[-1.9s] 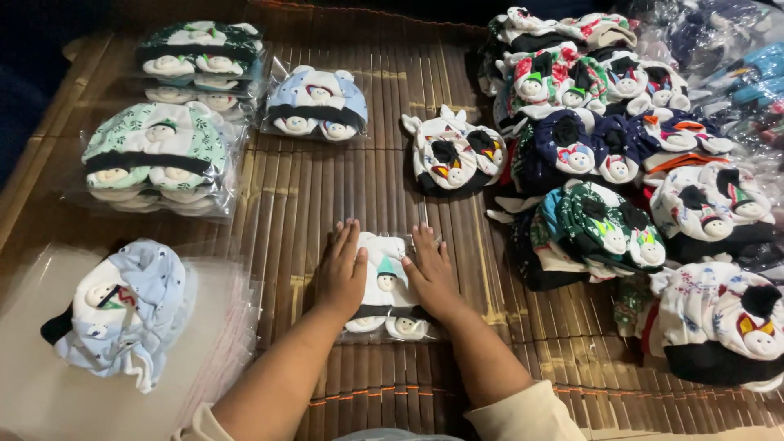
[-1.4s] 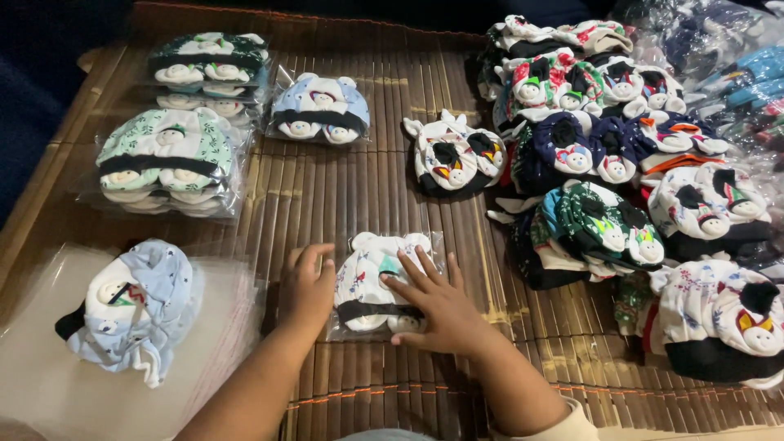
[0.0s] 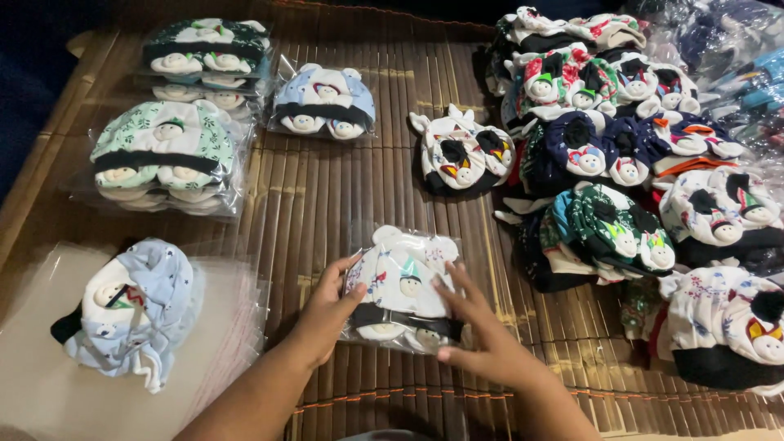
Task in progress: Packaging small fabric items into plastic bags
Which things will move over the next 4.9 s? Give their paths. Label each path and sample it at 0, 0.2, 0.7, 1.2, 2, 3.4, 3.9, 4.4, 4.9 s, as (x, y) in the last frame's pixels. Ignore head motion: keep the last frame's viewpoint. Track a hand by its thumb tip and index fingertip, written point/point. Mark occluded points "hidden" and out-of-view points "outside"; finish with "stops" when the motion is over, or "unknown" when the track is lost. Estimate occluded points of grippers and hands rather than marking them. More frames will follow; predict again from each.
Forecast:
bagged white bear-ear hat set: (403, 290) (414, 267) (390, 219) (330, 104) (306, 95) (311, 79) stops
white bunny-ear baby hat: (459, 151) (459, 151) (459, 151) (459, 151) (459, 151) (459, 151) (452, 152) (448, 128) (374, 198)
white bootie with orange-eared bunny: (454, 163) (454, 163) (454, 163) (454, 163) (454, 163) (454, 163) (447, 157) (439, 120) (353, 200)
white bootie with orange-eared bunny: (495, 149) (495, 149) (495, 149) (495, 149) (495, 149) (495, 149) (485, 150) (489, 124) (408, 199)
left hand: (362, 292)/(360, 259) (365, 271)/(361, 235) (334, 227)/(329, 201) (328, 248)/(331, 224) (320, 248)/(320, 216) (326, 253)/(334, 240) (332, 252)/(338, 243) (332, 251)/(338, 242) (367, 261)/(347, 244)
right hand: (432, 356)/(428, 281) (489, 283)/(486, 261) (433, 239)/(438, 220) (367, 115)/(375, 100) (319, 157)/(297, 110) (463, 197)/(457, 148) (468, 178)/(461, 155) (447, 139)/(452, 124) (374, 221)/(374, 198)

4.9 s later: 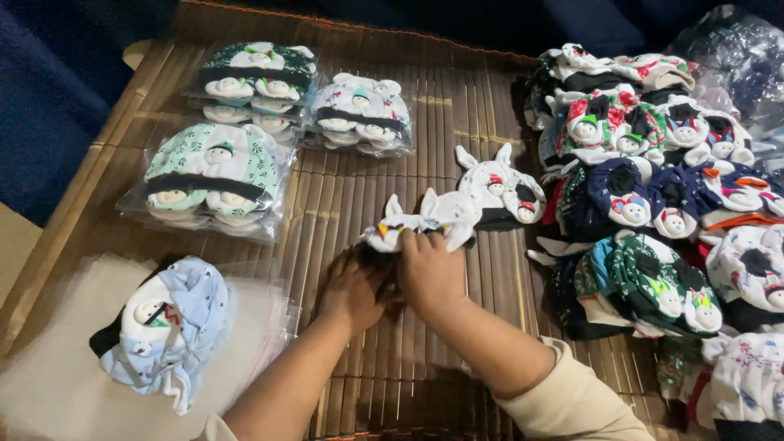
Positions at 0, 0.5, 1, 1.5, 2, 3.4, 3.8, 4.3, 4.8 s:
white bunny-ear baby hat: (410, 233) (417, 303) (415, 311) (415, 307) (409, 304) (414, 320) stops
white bootie with orange-eared bunny: (388, 233) (394, 334) (395, 355) (392, 325) (386, 321) (396, 338) (317, 263) (341, 289) (336, 297)
white bootie with orange-eared bunny: (443, 235) (451, 321) (442, 340) (446, 337) (446, 337) (449, 327) (524, 291) (495, 296) (493, 305)
white speckled bootie: (456, 208) (456, 208) (456, 208) (453, 215) (496, 181) (514, 199) stops
left hand: (397, 294)/(377, 273) (358, 267)/(360, 243) (399, 312)/(401, 291) (428, 368)/(436, 325) (425, 366)/(431, 324) (386, 361)/(388, 331) (314, 291)/(306, 260) (336, 327)/(341, 298) (407, 359)/(411, 324)
right hand: (408, 255)/(409, 232) (414, 361)/(412, 327) (436, 344)/(435, 308) (453, 241)/(446, 224) (514, 187)/(521, 182) (463, 363)/(451, 338) (534, 308)/(532, 285) (485, 341)/(479, 299) (442, 363)/(439, 332)

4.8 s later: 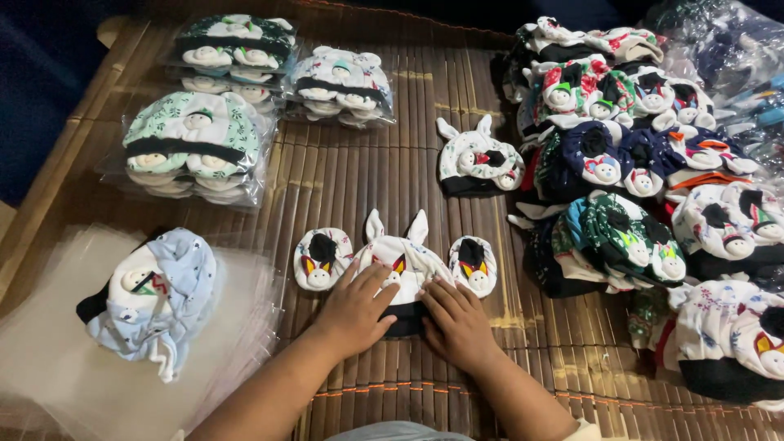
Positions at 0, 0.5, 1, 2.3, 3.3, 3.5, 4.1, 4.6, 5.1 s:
white bunny-ear baby hat: (399, 277) (402, 272) (405, 275) (408, 262) (404, 272) (403, 271) (403, 275) (396, 268) (404, 269)
white bootie with orange-eared bunny: (473, 265) (473, 265) (475, 258) (413, 287) (437, 314) (429, 317) stops
left hand: (392, 318)/(395, 285) (409, 311)/(414, 271) (403, 307)/(423, 275) (405, 254)/(411, 242) (403, 300)/(424, 273) (401, 296)/(423, 275) (381, 298)/(402, 279) (384, 301)/(389, 295) (363, 301)/(372, 289)
right hand: (425, 320)/(422, 290) (450, 307)/(442, 291) (469, 297)/(460, 265) (409, 329)/(401, 297) (455, 315)/(461, 299) (456, 309)/(454, 295) (458, 312)/(455, 304) (386, 298)/(389, 276) (314, 290)/(303, 252)

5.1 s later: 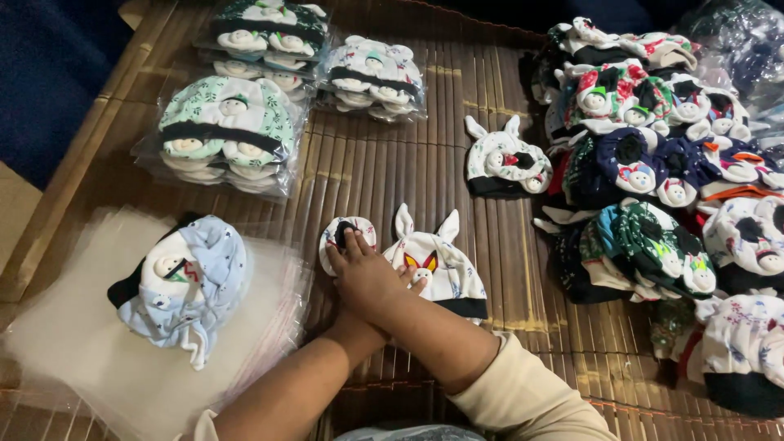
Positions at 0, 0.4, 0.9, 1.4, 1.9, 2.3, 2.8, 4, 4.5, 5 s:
white bootie with orange-eared bunny: (347, 243) (353, 239) (470, 252) (458, 272) (448, 279) (409, 285) (405, 303) (407, 314) stops
left hand: (389, 299)/(397, 288) (390, 305)/(401, 290) (398, 299)/(425, 281) (393, 305)/(408, 276) (397, 284)/(394, 277) (381, 274)/(387, 264) (393, 278)/(395, 268) (381, 297)/(391, 280) (382, 288)/(389, 290) (373, 292)/(385, 284)
right hand: (340, 285)/(331, 247) (357, 269)/(346, 237) (494, 254)/(491, 237) (453, 300)/(450, 268) (441, 311)/(441, 288) (398, 329)/(390, 298) (394, 332)/(387, 298) (458, 316)/(452, 295) (468, 310)/(464, 297) (482, 310)/(474, 296)

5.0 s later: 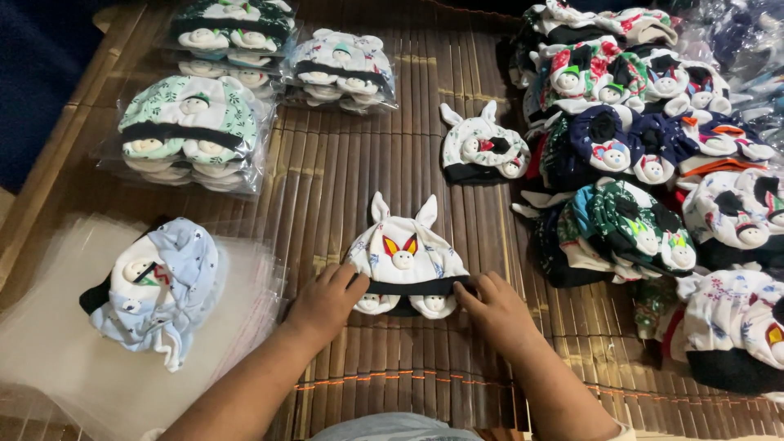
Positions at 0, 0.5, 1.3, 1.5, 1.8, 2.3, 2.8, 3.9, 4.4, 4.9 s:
clear plastic bag: hidden hidden hidden hidden hidden hidden (181, 319) (170, 345) (294, 306) (326, 306)
left hand: (353, 287)/(364, 279) (388, 260)/(393, 234) (397, 266)/(377, 222) (379, 266)/(358, 228) (379, 274)/(356, 234) (388, 273)/(372, 237) (267, 328)/(262, 282) (241, 322)/(226, 282) (252, 326)/(228, 279) (326, 307)/(312, 271)
right hand: (463, 299)/(454, 286) (437, 272)/(429, 251) (416, 259)/(423, 226) (445, 254)/(457, 261) (440, 275)/(459, 275) (453, 253)/(466, 245) (454, 250)/(469, 232) (274, 301)/(253, 301) (368, 268)/(352, 272) (427, 256)/(450, 236)

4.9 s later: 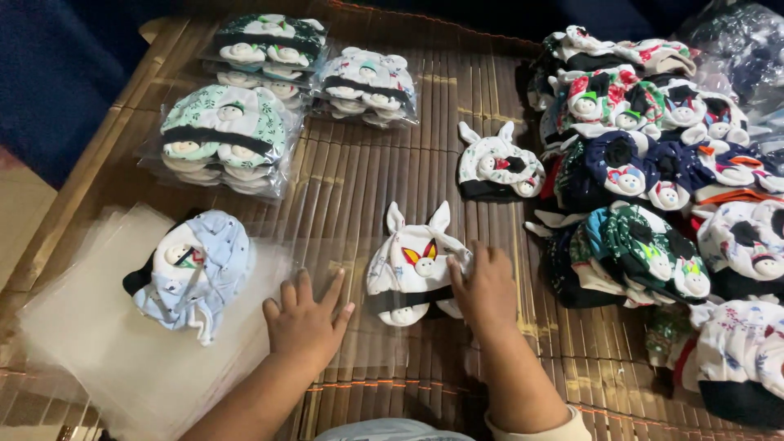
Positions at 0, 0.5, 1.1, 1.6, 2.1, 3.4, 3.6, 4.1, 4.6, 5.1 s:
white bunny-ear baby hat: (419, 265) (421, 265) (472, 283) (476, 275) (472, 279) (495, 258) (494, 258) (501, 256) (476, 282) (443, 335)
white bootie with orange-eared bunny: (403, 314) (403, 314) (478, 331) (508, 327) hidden hidden hidden hidden hidden hidden
white bootie with orange-eared bunny: (451, 307) (452, 312) (529, 308) hidden hidden hidden hidden hidden hidden hidden
clear plastic bag: (349, 306) (336, 293) (357, 283) (361, 283) (360, 287) (378, 242) (378, 240) (373, 240) (364, 232) (362, 232)
left hand: (349, 307)/(336, 272) (378, 297)/(367, 263) (384, 322)/(396, 274) (386, 333)/(405, 286) (399, 337)/(408, 291) (411, 295)/(423, 281) (407, 292)/(439, 287) (404, 296)/(413, 288) (401, 298)/(408, 262) (405, 297)/(396, 274)
right hand: (451, 263)/(474, 244) (449, 283)/(478, 272) (507, 286)/(526, 265) (522, 260)/(518, 250) (454, 334)/(465, 294) (496, 300)/(492, 286) (495, 302)/(495, 285) (511, 290)/(519, 272) (497, 349)/(486, 310) (493, 398)/(469, 364)

